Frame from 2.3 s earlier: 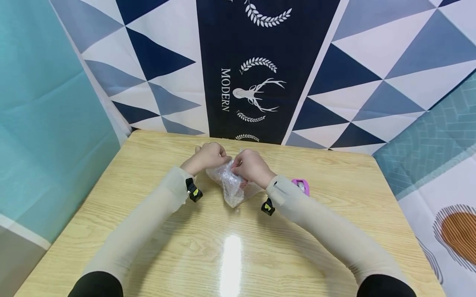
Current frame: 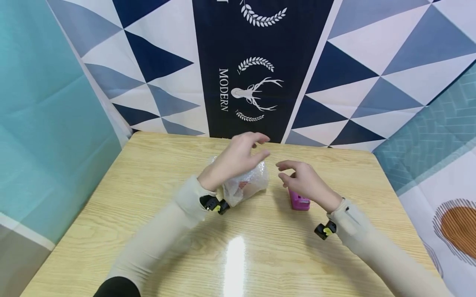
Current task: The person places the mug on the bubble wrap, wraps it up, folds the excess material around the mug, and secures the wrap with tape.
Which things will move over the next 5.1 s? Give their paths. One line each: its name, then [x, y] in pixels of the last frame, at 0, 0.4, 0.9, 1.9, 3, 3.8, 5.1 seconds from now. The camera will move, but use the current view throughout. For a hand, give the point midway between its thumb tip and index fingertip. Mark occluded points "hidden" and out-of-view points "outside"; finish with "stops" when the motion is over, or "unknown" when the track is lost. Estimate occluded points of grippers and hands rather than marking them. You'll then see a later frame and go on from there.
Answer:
clear tape strip: hidden hidden hidden hidden [308, 201] [303, 213] [303, 213]
left hand: [278, 147] [315, 177] [309, 187] [303, 185] [303, 184] [302, 185] [309, 190]
right hand: [286, 170] [311, 182] [320, 195] [312, 201] [318, 205] [317, 222] [311, 221]

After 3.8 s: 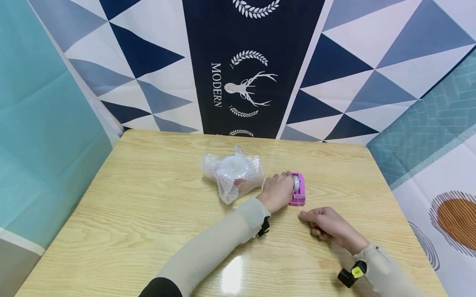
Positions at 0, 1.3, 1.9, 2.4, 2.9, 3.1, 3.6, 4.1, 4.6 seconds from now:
clear tape strip: [299, 210] [298, 209] [299, 210] [302, 215] [298, 224] [286, 224] [233, 217] [222, 179] [229, 176]
left hand: [298, 181] [304, 186] [303, 188] [310, 193] [308, 223] [292, 221] [236, 213] [224, 177] [229, 175]
right hand: [313, 219] [306, 217] [307, 217] [312, 222] [309, 231] [298, 227] [249, 216] [238, 178] [243, 174]

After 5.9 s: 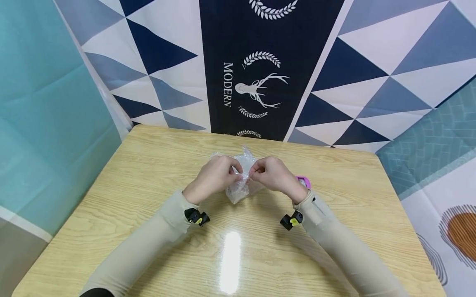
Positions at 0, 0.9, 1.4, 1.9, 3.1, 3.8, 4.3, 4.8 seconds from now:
left hand: [249, 176] [244, 176] [247, 180] [243, 176] [302, 195] [308, 191] stops
right hand: [259, 176] [261, 174] [254, 176] [257, 174] [317, 201] [314, 200] [316, 199] [325, 214]

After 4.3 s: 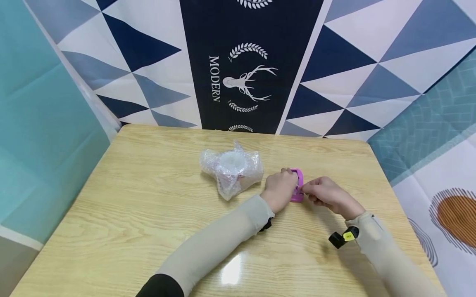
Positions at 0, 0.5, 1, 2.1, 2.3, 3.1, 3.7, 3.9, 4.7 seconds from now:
clear tape strip: [300, 190] [303, 198] [300, 202] [298, 205] [297, 204] [298, 203] [297, 203] [296, 203] [296, 210]
right hand: [309, 191] [317, 206] [316, 210] [309, 215] [308, 213] [306, 208] [304, 208] [303, 207] [304, 212]

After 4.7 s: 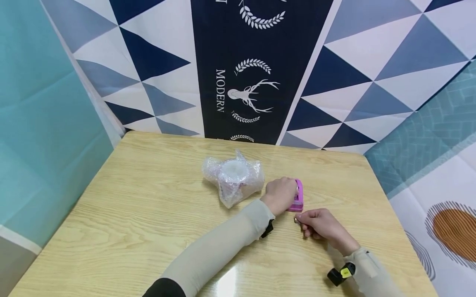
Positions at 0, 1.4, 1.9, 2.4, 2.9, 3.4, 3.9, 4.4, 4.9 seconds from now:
clear tape strip: [296, 218] hidden [280, 210] [261, 179] [253, 170] [248, 162] [245, 159] [242, 154] [243, 158]
left hand: [302, 194] [331, 217] [283, 206] [263, 177] [254, 164] [246, 160] [246, 159] [244, 147] [248, 159]
right hand: [304, 220] [308, 235] [293, 214] [274, 186] [271, 180] [260, 164] [259, 163] [257, 163] [257, 166]

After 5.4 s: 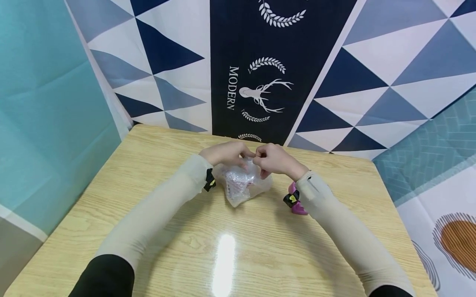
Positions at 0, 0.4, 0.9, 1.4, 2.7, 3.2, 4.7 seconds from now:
left hand: [260, 164] [258, 163] [259, 167] [260, 166] [258, 166] [257, 163] [312, 200]
right hand: [265, 164] [264, 164] [263, 164] [264, 165] [261, 166] [260, 165] [313, 205]

